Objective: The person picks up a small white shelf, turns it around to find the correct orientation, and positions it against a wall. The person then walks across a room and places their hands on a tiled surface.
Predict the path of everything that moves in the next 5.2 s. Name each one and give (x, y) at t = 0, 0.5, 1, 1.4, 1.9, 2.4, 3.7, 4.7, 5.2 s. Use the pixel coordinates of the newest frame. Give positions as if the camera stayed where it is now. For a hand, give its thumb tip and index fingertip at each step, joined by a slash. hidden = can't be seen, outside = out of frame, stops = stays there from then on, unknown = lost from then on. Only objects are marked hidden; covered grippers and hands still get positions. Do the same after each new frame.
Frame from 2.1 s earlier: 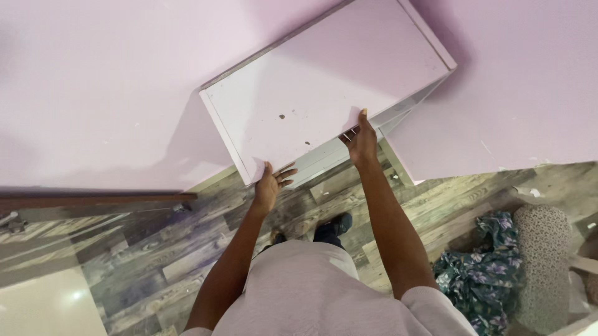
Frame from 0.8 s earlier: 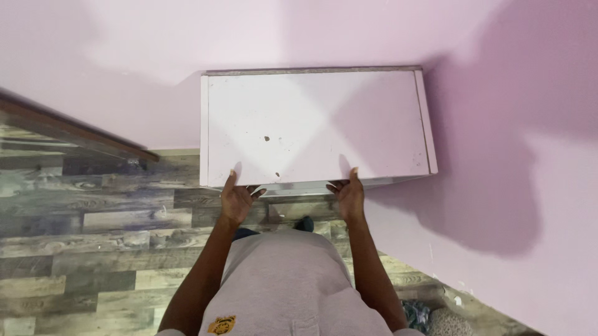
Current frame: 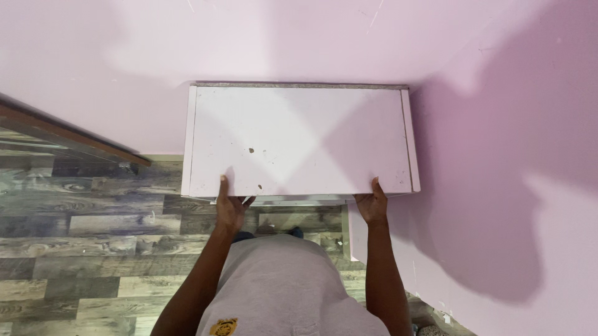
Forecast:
small white shelf unit: (301, 140) (302, 142) (305, 145) (303, 150) (301, 189) (296, 202) (302, 156) (303, 154) (295, 151)
left hand: (224, 181)/(235, 176) (252, 178)/(264, 172) (256, 178)/(270, 175) (258, 181)/(266, 181) (260, 230)/(266, 229) (248, 250)/(254, 250) (254, 194)/(261, 193) (334, 198)/(342, 204) (325, 188)/(337, 199)
right hand: (379, 177)/(365, 171) (379, 181)/(362, 170) (379, 179)/(360, 171) (377, 180)/(364, 174) (375, 240)/(367, 229) (372, 258)/(361, 249) (374, 201)/(358, 201) (389, 199)/(370, 197) (383, 195)/(377, 193)

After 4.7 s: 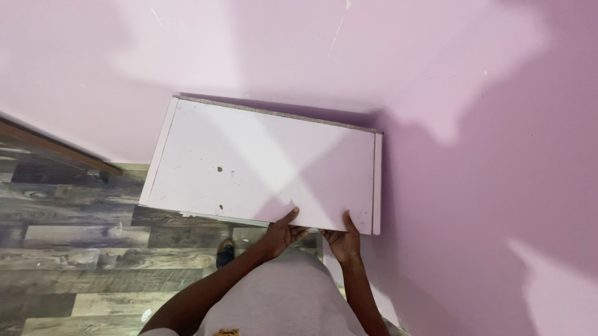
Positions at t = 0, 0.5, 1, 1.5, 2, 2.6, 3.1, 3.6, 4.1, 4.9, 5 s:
small white shelf unit: (268, 165) (261, 163) (245, 193) (249, 190) (252, 192) (243, 185) (248, 184) (255, 193) stops
left hand: (296, 208)/(305, 215) (288, 199)/(301, 210) (252, 237)/(265, 253) (253, 238)/(265, 235) (253, 238)/(267, 237) (271, 247)/(280, 255) (266, 245)/(267, 238) (292, 261)/(294, 254) (311, 272)/(314, 263) (307, 266)/(319, 262) (305, 264)/(322, 263)
right hand: (349, 210)/(332, 209) (344, 207)/(339, 205) (309, 265)/(304, 256) (308, 263)/(291, 251) (311, 290)/(288, 286) (322, 265)/(332, 257) (357, 215)/(375, 207) (362, 195)/(379, 184) stops

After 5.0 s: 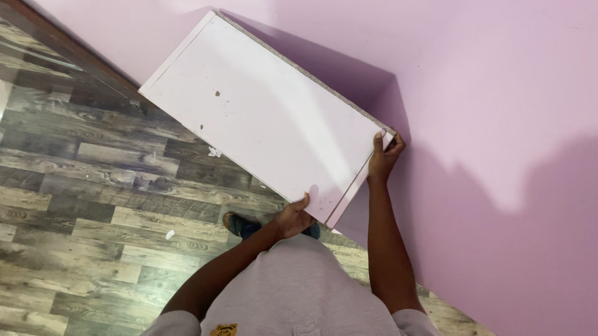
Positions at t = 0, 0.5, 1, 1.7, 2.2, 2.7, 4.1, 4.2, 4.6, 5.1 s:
small white shelf unit: (270, 117) (271, 120) (248, 150) (252, 170) (252, 169) (254, 173) (239, 198) (234, 200) (257, 197) (326, 178)
left hand: (307, 192)/(324, 197) (303, 189)/(317, 192) (265, 232)/(282, 233) (245, 246)/(247, 243) (240, 250)/(241, 243) (244, 249)/(246, 245) (226, 261)/(229, 254) (219, 265)/(223, 258) (226, 267)/(229, 259) (288, 259)/(281, 251)
right hand: (379, 135)/(393, 131) (376, 133)/(390, 128) (355, 190)/(372, 185) (338, 228)/(356, 226) (338, 226)/(347, 220) (334, 218)/(336, 209) (323, 238)/(327, 228) (318, 248)/(321, 237) (329, 273)/(335, 264) (380, 278)/(377, 272)

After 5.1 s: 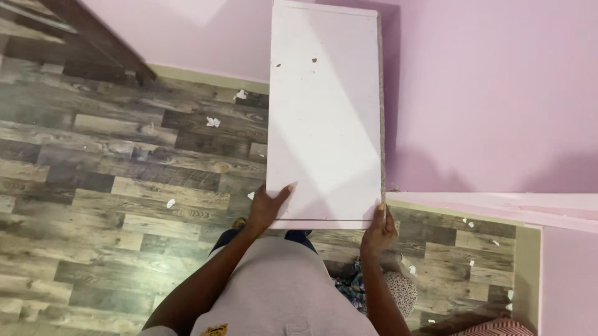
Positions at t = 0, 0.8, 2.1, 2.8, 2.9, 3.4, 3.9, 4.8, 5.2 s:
small white shelf unit: (326, 114) (301, 121) (299, 114) (298, 117) (302, 116) (303, 113) (303, 100) (307, 105) (304, 122)
left hand: (291, 189)/(283, 188) (267, 197)/(269, 187) (257, 126)/(258, 129) (249, 118)/(254, 120) (251, 103)/(256, 107) (264, 37)/(271, 47) (261, 46)/(267, 58) (266, 3)/(271, 36) (253, 6)/(261, 38)
right hand: (380, 210)/(376, 206) (351, 210)/(365, 207) (263, 156)/(280, 150) (262, 152)/(279, 151) (267, 151)/(284, 150) (271, 82)/(294, 80) (282, 67)/(294, 71) (270, 113)/(271, 115) (269, 120)/(265, 117)

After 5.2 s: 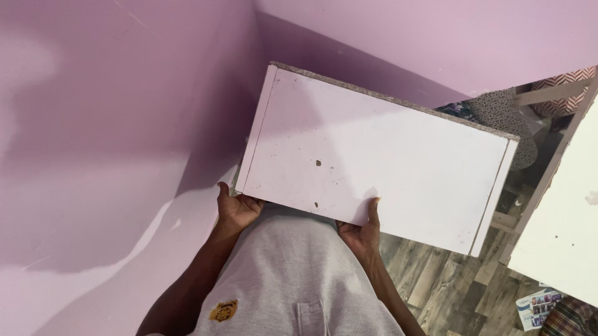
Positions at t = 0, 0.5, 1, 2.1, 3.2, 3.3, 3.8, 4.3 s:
small white shelf unit: (376, 161) (374, 160) (370, 160) (342, 163) (339, 163) (331, 158) (343, 163) (332, 158)
left hand: (217, 179)/(251, 177) (239, 162)/(260, 166) (249, 166)/(262, 166) (218, 192)/(224, 184) (211, 181)/(226, 175) (239, 185)/(244, 179) (335, 218)/(333, 213) (331, 223)/(310, 211)
right hand: (376, 201)/(353, 198) (381, 199)/(360, 194) (374, 197)/(357, 196) (342, 201)/(326, 200) (323, 225)/(302, 234) (332, 242)/(317, 240) (405, 217)/(420, 192) (451, 176)/(468, 156)

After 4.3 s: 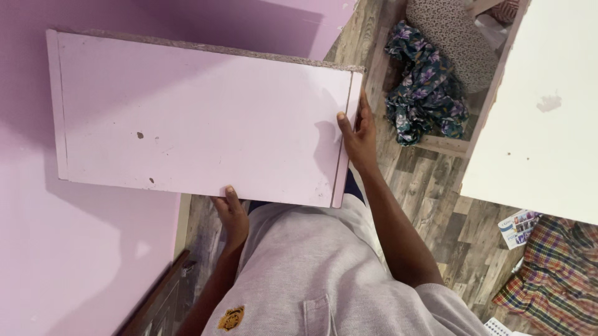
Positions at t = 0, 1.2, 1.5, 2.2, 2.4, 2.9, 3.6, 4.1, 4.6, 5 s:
small white shelf unit: (204, 119) (228, 127) (231, 127) (249, 126) (248, 121) (275, 129) (287, 118) (262, 102) (240, 90) (234, 85)
left hand: (229, 189)/(212, 180) (254, 187)/(249, 181) (256, 188)/(251, 183) (304, 182)/(300, 183) (298, 178)/(294, 197) (300, 175)/(291, 189) (313, 173)/(298, 189) (300, 166)/(291, 174) (305, 185)/(311, 160) (306, 165)/(313, 144)
right hand: (338, 115)/(360, 88) (339, 103)/(366, 66) (339, 109)/(367, 66) (332, 76)/(315, 65) (328, 72)/(316, 64) (349, 77)/(338, 67) (366, 73)/(372, 81) (365, 65)/(354, 66) (364, 83)/(361, 80) (365, 76)/(350, 82)

